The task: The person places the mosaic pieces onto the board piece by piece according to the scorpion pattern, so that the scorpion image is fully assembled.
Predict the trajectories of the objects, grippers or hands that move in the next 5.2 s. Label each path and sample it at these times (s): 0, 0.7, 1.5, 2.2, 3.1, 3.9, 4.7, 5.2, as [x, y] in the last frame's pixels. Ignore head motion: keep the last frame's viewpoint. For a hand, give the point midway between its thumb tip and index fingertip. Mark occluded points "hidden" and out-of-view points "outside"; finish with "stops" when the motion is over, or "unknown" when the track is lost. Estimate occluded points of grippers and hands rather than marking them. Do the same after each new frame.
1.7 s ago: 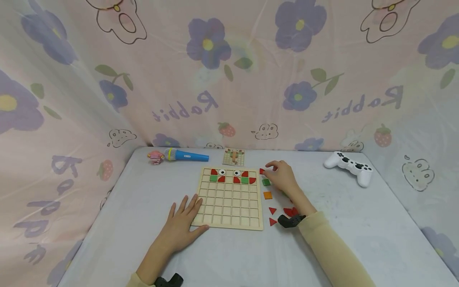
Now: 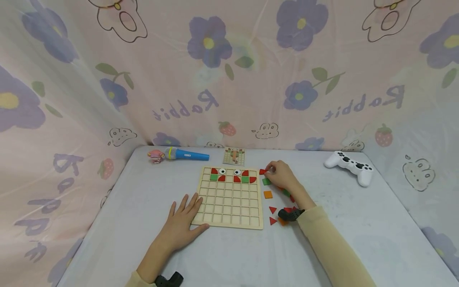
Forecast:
red quarter-circle mosaic piece: [263, 171] [263, 171] [250, 170] [218, 172] [206, 176] stops
right hand: [269, 173] [267, 172] [253, 172] [219, 175] [207, 178] [207, 177] [237, 179] [280, 182]

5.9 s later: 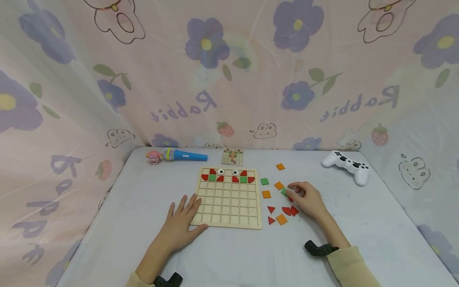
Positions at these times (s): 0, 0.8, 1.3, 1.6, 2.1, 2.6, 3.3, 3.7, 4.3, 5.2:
green square mosaic piece: [285, 191] [285, 192] [286, 191] [284, 188] [257, 183] [230, 184] [221, 185] stops
right hand: [290, 190] [292, 195] [293, 193] [291, 191] [262, 186] [235, 186] [225, 187] [223, 187] [223, 187] [239, 182]

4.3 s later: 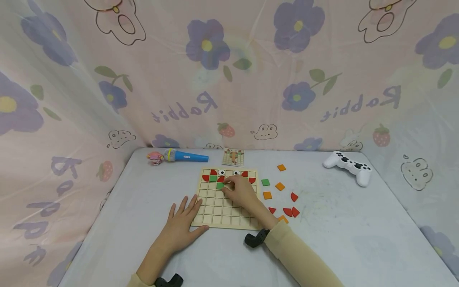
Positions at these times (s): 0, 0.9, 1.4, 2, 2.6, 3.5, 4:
right hand: [224, 187] [240, 183] [271, 178] [297, 193] [300, 198] stops

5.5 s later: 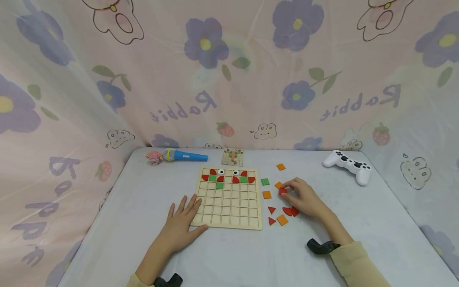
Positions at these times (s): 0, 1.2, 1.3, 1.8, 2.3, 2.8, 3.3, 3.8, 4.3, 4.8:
red quarter-circle mosaic piece: [283, 191] [224, 192] [222, 194] stops
right hand: [284, 194] [223, 195] [223, 195] [221, 195] [223, 195] [221, 194] [222, 195] [233, 189] [271, 178] [271, 183]

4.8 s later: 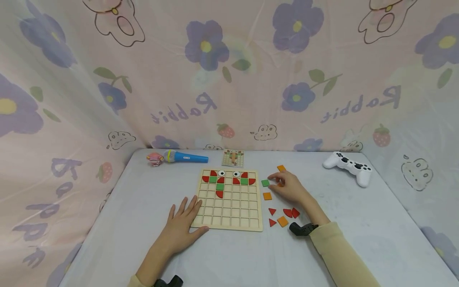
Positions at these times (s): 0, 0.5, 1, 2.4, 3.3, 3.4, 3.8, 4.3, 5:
green square mosaic piece: [265, 183] [265, 183] [265, 183] [235, 187] stops
right hand: [271, 184] [271, 184] [271, 184] [240, 189] [241, 189] [241, 188] [240, 188] [267, 179] [296, 210]

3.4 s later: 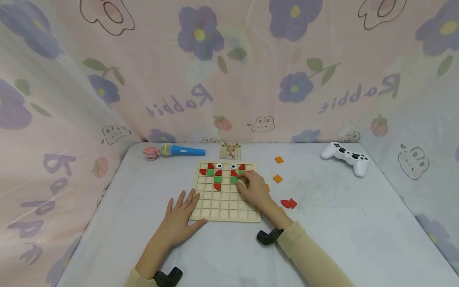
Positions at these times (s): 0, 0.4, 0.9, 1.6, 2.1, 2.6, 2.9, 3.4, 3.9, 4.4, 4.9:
red quarter-circle mosaic piece: [293, 203] [293, 203] [293, 203] [293, 203] [293, 203] [294, 197] [293, 195] [261, 188] [236, 188] stops
right hand: [238, 182] [238, 181] [265, 172] [294, 202] [295, 206] [298, 201] [295, 198] [264, 191] [238, 190] stops

